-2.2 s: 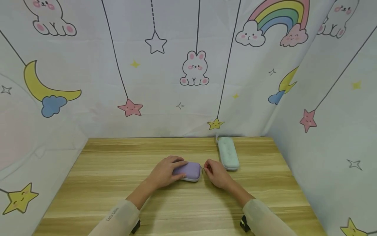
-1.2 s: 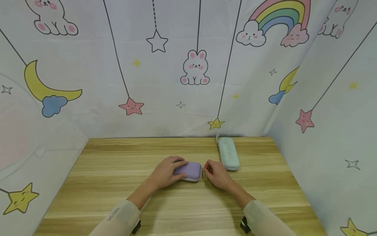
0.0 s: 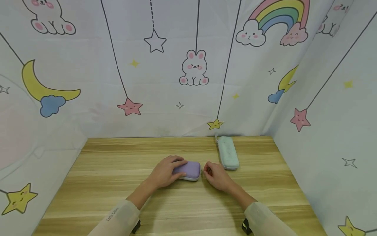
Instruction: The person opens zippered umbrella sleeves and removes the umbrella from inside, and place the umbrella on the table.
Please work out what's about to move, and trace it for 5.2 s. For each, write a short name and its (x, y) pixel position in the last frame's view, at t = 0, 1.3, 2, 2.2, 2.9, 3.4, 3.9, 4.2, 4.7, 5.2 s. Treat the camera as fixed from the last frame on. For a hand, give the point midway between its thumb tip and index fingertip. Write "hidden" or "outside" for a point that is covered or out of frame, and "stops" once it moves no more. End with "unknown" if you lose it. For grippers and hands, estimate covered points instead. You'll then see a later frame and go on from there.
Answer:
right hand: (201, 171) (201, 173) (201, 174) (201, 174) (200, 176) (200, 177) (200, 178) (199, 179) stops

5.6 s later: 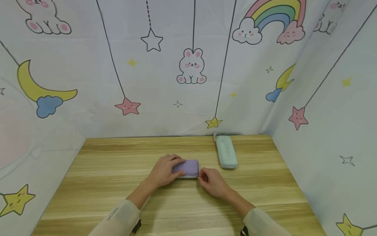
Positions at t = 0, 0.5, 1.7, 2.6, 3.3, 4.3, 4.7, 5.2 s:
right hand: (196, 178) (198, 172) (197, 165) (196, 168) (195, 169) (195, 170) stops

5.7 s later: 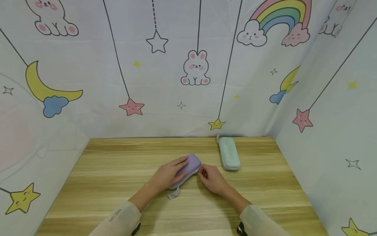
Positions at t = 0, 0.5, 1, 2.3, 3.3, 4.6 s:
right hand: (196, 173) (195, 173) (194, 174) (194, 176) (192, 177) (188, 181)

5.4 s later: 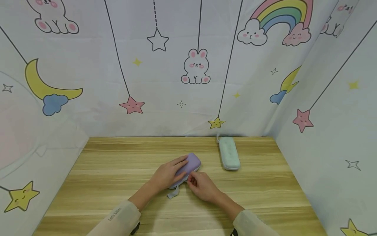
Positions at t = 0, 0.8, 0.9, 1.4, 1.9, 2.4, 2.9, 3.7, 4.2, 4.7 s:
left hand: (184, 165) (184, 166) (184, 165) (184, 165) (183, 166) (177, 169) (171, 169) (165, 161) (166, 160) (171, 160)
right hand: (185, 182) (184, 182) (184, 182) (187, 178) (195, 164) (192, 157) (191, 158) (192, 166) (189, 167) (188, 168)

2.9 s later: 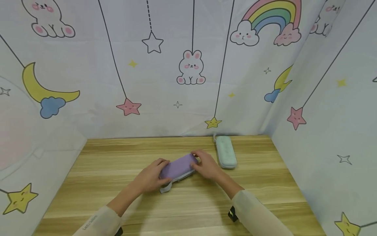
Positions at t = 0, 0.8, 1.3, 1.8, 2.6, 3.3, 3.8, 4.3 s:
left hand: (169, 169) (163, 161) (163, 160) (168, 160) (173, 163) (174, 163) (177, 164) (178, 164)
right hand: (188, 157) (189, 165) (186, 166) (186, 167) (182, 171) (183, 168) stops

